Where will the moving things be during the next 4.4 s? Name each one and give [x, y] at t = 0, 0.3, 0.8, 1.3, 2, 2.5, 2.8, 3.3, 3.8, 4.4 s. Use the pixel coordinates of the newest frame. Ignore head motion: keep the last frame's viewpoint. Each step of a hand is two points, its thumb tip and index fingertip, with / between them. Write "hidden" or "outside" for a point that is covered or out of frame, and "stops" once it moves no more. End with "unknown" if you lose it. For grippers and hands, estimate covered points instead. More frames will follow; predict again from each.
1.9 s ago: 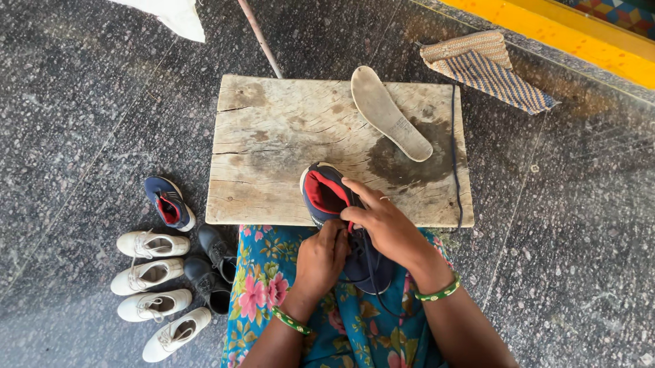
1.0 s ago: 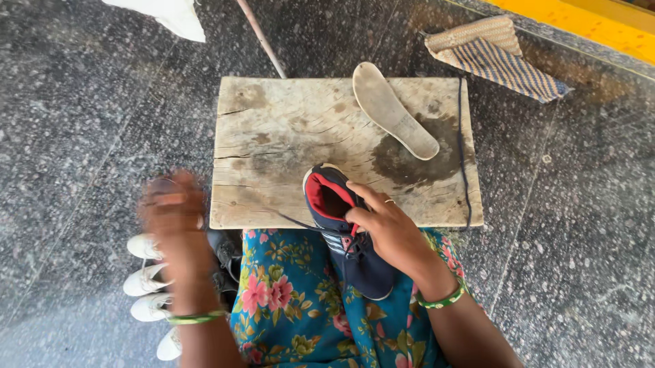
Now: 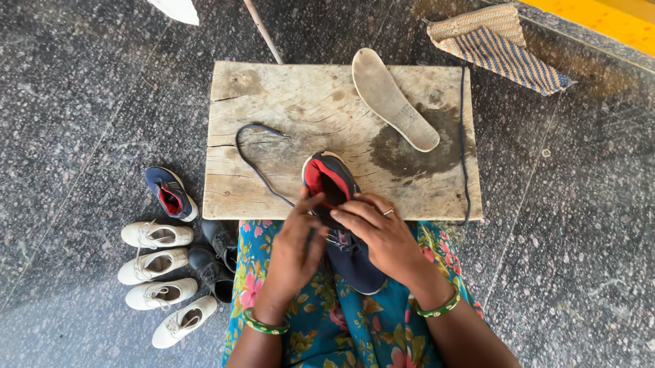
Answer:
navy sneaker with red lining: [343, 225] [342, 214] [346, 204] [346, 204] [342, 200] stops
navy shoelace: [268, 186] [284, 194] [268, 233] [279, 235] [265, 238] [250, 238] [277, 190] [280, 190] [283, 185] [291, 170]
left hand: [324, 228]/[319, 222] [308, 229]/[303, 230] [111, 291]/[141, 260] [224, 264]/[222, 257] [192, 270]/[202, 280] [102, 258]/[105, 244] [292, 221]/[299, 207] [310, 208]/[309, 196] [314, 210]/[317, 194] [328, 205]/[324, 203]
right hand: [361, 229]/[335, 211] [349, 232]/[348, 203] [346, 194]/[343, 159] [340, 194]/[335, 183] [345, 200]/[334, 180] [347, 199]/[333, 182] [347, 201]/[333, 184] [340, 202]/[323, 179] [341, 202]/[325, 177] [364, 189]/[349, 174]

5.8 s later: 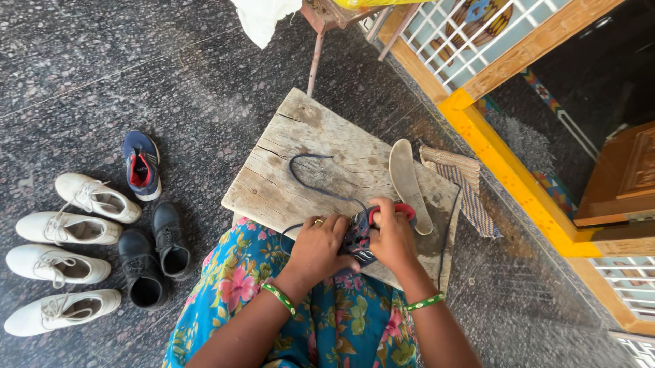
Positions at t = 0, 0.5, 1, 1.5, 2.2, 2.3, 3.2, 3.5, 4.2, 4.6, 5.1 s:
navy sneaker with red lining: [356, 237] [364, 241] [370, 239] [370, 235] [376, 231] [376, 231] [373, 232] [376, 231] stops
navy shoelace: [338, 196] [362, 212] [366, 219] [370, 206] [365, 193] [365, 195] [361, 195] [366, 200] [373, 204] [365, 201] [366, 200]
left hand: [358, 265]/[348, 219] [353, 260]/[346, 209] [358, 255]/[352, 216] [361, 237]/[353, 218] [365, 206]/[371, 207] [364, 207]/[370, 210] [361, 208]/[367, 205] [367, 213]/[372, 211] [377, 220]/[385, 216] [374, 214]/[380, 212] [375, 217]/[380, 213]
right hand: [376, 231]/[373, 200] [530, 249]/[547, 237] [509, 268]/[527, 257] [384, 230]/[389, 214] [375, 235]/[391, 211] [380, 231]/[391, 211] [378, 237]/[391, 228] [379, 236]/[392, 218] [378, 240]/[388, 223] [381, 244]/[390, 234] [387, 245]/[396, 245]

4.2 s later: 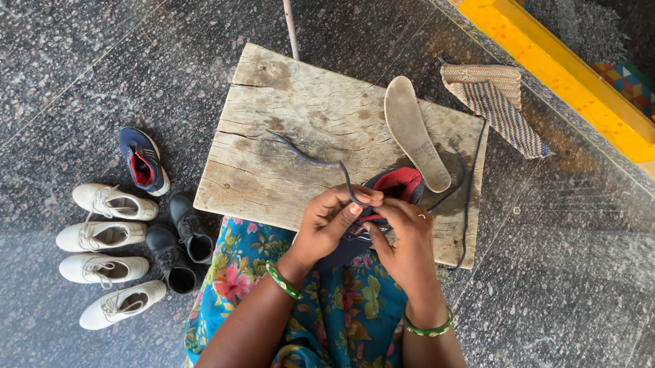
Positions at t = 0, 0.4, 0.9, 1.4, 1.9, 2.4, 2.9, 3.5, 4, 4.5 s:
navy shoelace: [350, 190] [337, 190] [338, 189] [368, 206] [420, 202] [444, 230] [469, 245] [385, 205] [379, 212] [379, 216]
left hand: [359, 208]/[368, 201] [350, 204]/[358, 199] [353, 207]/[359, 201] [382, 231]/[389, 227] [360, 212]/[389, 194] [358, 209]/[378, 197] [351, 207]/[379, 193] [353, 208]/[380, 191] stops
right hand: [368, 226]/[375, 205] [372, 230]/[379, 219] [381, 228]/[389, 229] [377, 223]/[385, 210] [459, 213]/[452, 207] [549, 229]/[544, 229] [626, 271]/[633, 273] [390, 210]/[391, 204] [382, 217]/[382, 209] [388, 215]/[385, 208]

